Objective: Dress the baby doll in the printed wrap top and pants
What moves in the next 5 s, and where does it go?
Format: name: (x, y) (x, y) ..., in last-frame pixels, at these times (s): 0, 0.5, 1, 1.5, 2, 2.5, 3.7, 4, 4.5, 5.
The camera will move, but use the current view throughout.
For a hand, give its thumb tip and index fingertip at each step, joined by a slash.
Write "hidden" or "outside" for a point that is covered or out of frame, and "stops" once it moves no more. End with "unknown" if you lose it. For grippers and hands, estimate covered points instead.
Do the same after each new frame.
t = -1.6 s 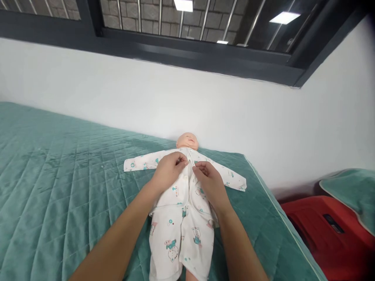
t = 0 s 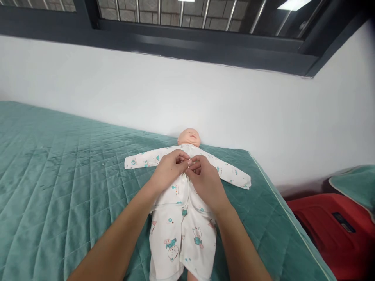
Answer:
left hand: (190, 161)/(191, 160) (190, 161)/(185, 158) (188, 159)/(185, 158) (188, 154)/(195, 146) (187, 153)/(193, 147) (187, 154)/(194, 153) (189, 163)/(191, 163) (190, 164)/(192, 164) (191, 176)/(189, 176) (191, 174)/(189, 176)
right hand: (188, 168)/(189, 162) (187, 169)/(187, 160) (187, 169)/(188, 158) (186, 168)/(188, 158) (192, 158)/(192, 150) (194, 157)/(192, 148) (187, 181)/(196, 187) (192, 184)/(197, 188) (194, 178)/(197, 181) (193, 176)/(193, 174)

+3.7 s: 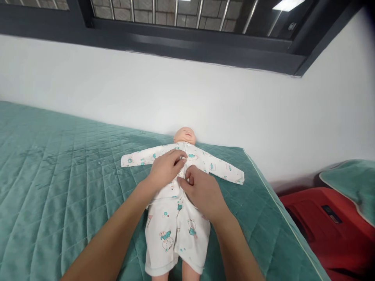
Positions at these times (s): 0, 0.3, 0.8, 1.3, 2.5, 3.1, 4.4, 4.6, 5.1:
left hand: (183, 160)/(186, 160) (184, 160)/(186, 161) (185, 172)/(183, 172) (185, 170)/(183, 172) (185, 173)/(180, 171) (183, 174)/(180, 168) (157, 147)/(156, 149) (154, 152)/(156, 149) (142, 165)/(146, 156)
right hand: (182, 177)/(190, 182) (186, 179)/(191, 183) (188, 173)/(191, 176) (186, 172)/(187, 170) (179, 177)/(182, 173) (179, 179)/(178, 171) (204, 162)/(202, 162) (197, 165)/(196, 156) (183, 182)/(179, 164)

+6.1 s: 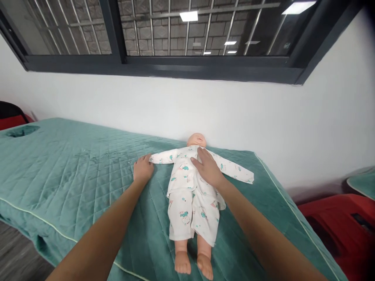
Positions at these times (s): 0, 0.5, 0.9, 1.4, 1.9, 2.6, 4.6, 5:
left hand: (149, 162)/(151, 155) (150, 161)/(151, 155) (149, 162)/(151, 155) (143, 162)/(143, 151) (143, 159)/(143, 150) (146, 156)/(144, 153) (144, 158)/(145, 152) (161, 210)/(163, 202)
right hand: (194, 158)/(196, 148) (194, 158)/(197, 156) (191, 162)/(193, 154) (202, 174)/(198, 162) (233, 174)/(237, 165) (248, 177)/(249, 173) unknown

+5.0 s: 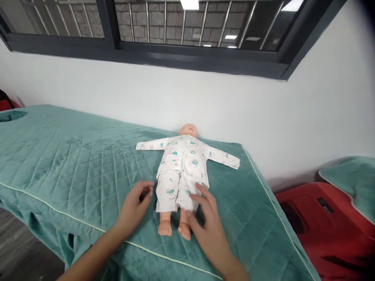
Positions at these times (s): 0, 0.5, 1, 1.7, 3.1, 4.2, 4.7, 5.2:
left hand: (150, 188)/(153, 182) (155, 213)/(157, 212) (153, 221)/(157, 217) (177, 205)/(183, 203) (168, 215)/(174, 211) (176, 143)/(177, 146) (154, 140)/(150, 139) unknown
right hand: (192, 207)/(190, 196) (174, 210)/(170, 208) (190, 218)/(186, 206) (196, 216)/(195, 217) (205, 220)/(204, 222) (206, 149)/(203, 150) (234, 153)/(236, 150) (197, 137)/(199, 135)

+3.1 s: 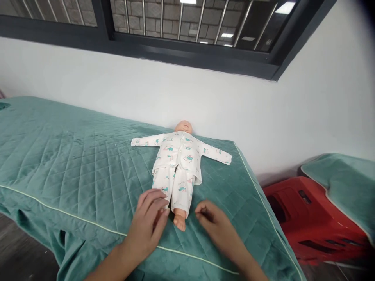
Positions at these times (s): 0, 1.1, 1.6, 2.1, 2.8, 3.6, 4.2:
left hand: (163, 207)/(170, 203) (171, 139)/(173, 143) (150, 136)/(146, 135) unknown
right hand: (199, 212)/(197, 213) (200, 146)/(197, 146) (227, 149)/(229, 146) (193, 133)/(194, 132) (188, 133)/(189, 133) (189, 131)/(189, 131) (187, 132)/(184, 130)

